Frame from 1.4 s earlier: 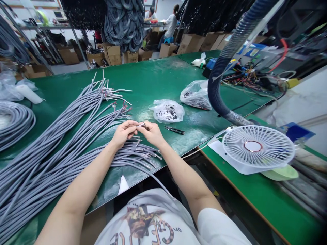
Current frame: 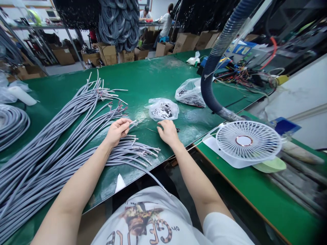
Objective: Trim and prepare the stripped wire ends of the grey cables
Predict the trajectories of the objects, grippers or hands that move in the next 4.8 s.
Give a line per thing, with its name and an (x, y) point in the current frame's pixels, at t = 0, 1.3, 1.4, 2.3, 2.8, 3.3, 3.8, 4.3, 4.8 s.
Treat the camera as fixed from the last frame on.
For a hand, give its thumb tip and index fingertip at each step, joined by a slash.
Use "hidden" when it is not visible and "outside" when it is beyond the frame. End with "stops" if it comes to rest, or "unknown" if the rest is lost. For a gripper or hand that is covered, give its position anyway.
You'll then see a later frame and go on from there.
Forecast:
black thread snips: (177, 130) (156, 139) (156, 139) (152, 136) (147, 132) (156, 129) (149, 135) (149, 130) (152, 128)
grey cable with stripped end: (131, 123) (142, 133) (143, 133) (143, 133) (142, 131) (143, 134) (143, 135) (143, 137) (141, 130)
left hand: (131, 123)/(131, 123) (145, 133)/(145, 136) (144, 134)/(146, 135) (144, 133)/(145, 137) (143, 131)/(144, 138) (144, 134)/(144, 140) (144, 136)/(143, 141) (144, 139)/(143, 143) (140, 130)/(141, 132)
right hand: (158, 127)/(157, 124) (151, 142)/(148, 144) (150, 142)/(147, 144) (148, 140)/(145, 142) (146, 137)/(143, 139) (159, 130)/(156, 132) (149, 138)/(145, 135) (144, 136)/(146, 139) (146, 131)/(144, 131)

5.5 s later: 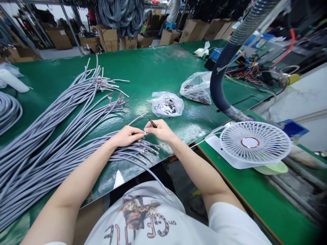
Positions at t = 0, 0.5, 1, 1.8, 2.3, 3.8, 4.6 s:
black thread snips: (153, 124) (152, 126) (153, 115) (150, 115) (147, 119) (140, 125) (144, 126)
grey cable with stripped end: (144, 134) (138, 122) (139, 126) (139, 123) (138, 122) (131, 117) (134, 118)
left hand: (145, 136)/(144, 140) (139, 123)/(140, 122) (141, 130)/(140, 129) (141, 127)/(140, 126) (140, 126)/(138, 127) (134, 117)/(131, 120) (136, 118)/(133, 121)
right hand: (145, 130)/(147, 133) (142, 124)/(141, 126) (140, 118)/(142, 121) (141, 117)/(142, 121) (138, 118)/(140, 123) (136, 125)/(133, 123) (140, 126)/(138, 130)

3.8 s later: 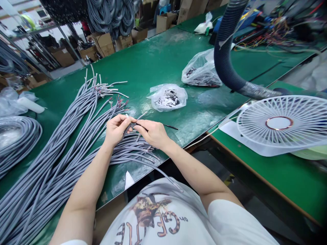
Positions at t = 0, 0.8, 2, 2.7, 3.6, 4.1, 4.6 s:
black thread snips: (139, 126) (142, 126) (188, 97) (148, 120) (144, 122) (146, 131) (145, 134)
grey cable with stripped end: (128, 120) (131, 120) (145, 140) (134, 125) (129, 131) (132, 138) (131, 139)
left hand: (130, 119)/(129, 122) (132, 120)/(132, 123) (145, 141)/(144, 140) (136, 128)/(134, 127) (130, 133)/(128, 131) (131, 141)/(130, 139) (129, 142)/(132, 145)
right hand: (135, 127)/(132, 125) (138, 127)/(138, 131) (180, 96)/(176, 97) (136, 124)/(136, 125) (133, 130)/(133, 129) (136, 138)/(132, 136) (136, 138)/(134, 141)

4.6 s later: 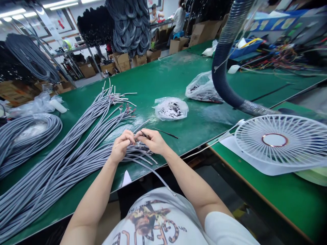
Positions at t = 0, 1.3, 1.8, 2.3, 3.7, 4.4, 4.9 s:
black thread snips: (146, 135) (146, 133) (143, 141) (142, 144) (139, 146) (140, 146) (144, 145)
grey cable with stripped end: (133, 138) (137, 141) (136, 143) (137, 144) (133, 144) (131, 142) (132, 140)
left hand: (131, 140)/(133, 144) (137, 144)/(138, 140) (136, 145)/(137, 141) (138, 147)/(138, 143) (133, 143)/(134, 143) (131, 139)/(132, 141) (131, 139)/(132, 141)
right hand: (138, 138)/(135, 140) (142, 135)/(138, 135) (146, 143)/(140, 140) (143, 147)/(138, 144) (136, 149)/(135, 150) (136, 149)/(135, 147) (137, 149)/(137, 145)

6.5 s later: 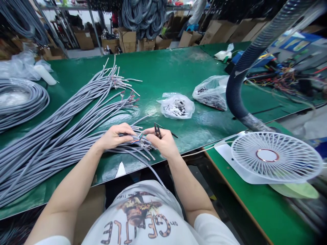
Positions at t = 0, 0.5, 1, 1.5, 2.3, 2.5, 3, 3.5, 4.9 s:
black thread snips: (158, 131) (148, 133) (176, 118) (177, 122) (186, 127) stops
thin black-handled pick tool: (169, 131) (169, 131) (169, 131) (169, 131) (170, 129) (170, 128) (163, 140) (149, 136) (147, 137)
grey cable with stripped end: (135, 137) (136, 131) (125, 117) (122, 120) hidden hidden hidden hidden hidden
left hand: (133, 139)/(137, 137) (135, 132)/(136, 132) (126, 117)/(127, 114) (123, 123)/(121, 123) (111, 133)/(114, 127) (128, 141)/(129, 137) (134, 132)/(135, 135) (135, 133)/(136, 133) (137, 138)/(139, 138)
right hand: (144, 135)/(142, 135) (138, 133)/(139, 123) (167, 118)/(162, 121) (175, 125)/(176, 120) (172, 130)/(168, 126) (172, 129)/(168, 124) (162, 142)/(156, 139) (151, 141)/(144, 135) (147, 141)/(141, 138)

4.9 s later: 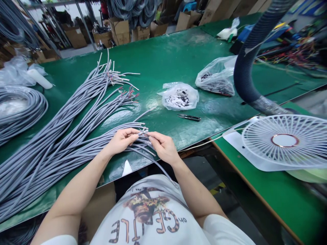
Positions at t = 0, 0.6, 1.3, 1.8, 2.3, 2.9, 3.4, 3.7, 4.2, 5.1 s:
thin black-handled pick tool: (149, 135) (150, 134) (146, 133) (144, 132) (150, 132) (153, 137) (152, 136) (152, 136) (147, 139) (141, 130)
grey cable with stripped end: (139, 133) (135, 129) (138, 132) (139, 133) (139, 133) (140, 134) (140, 134) (140, 134) (140, 133) (131, 125)
left hand: (140, 136)/(142, 135) (136, 129)/(137, 130) (139, 132)/(139, 134) (139, 134)/(140, 137) (139, 135)/(139, 136) (139, 136)/(138, 135) (138, 136)/(138, 135) (139, 136)/(138, 135) (139, 135)/(138, 135) (131, 127)/(130, 129)
right hand: (150, 138)/(143, 135) (153, 137)/(146, 135) (147, 135)/(141, 134) (144, 134)/(141, 139) (154, 134)/(149, 135) (156, 139)/(150, 139) (156, 139)/(150, 140) (155, 139)/(150, 140) (149, 141)/(146, 146) (145, 132)/(137, 130)

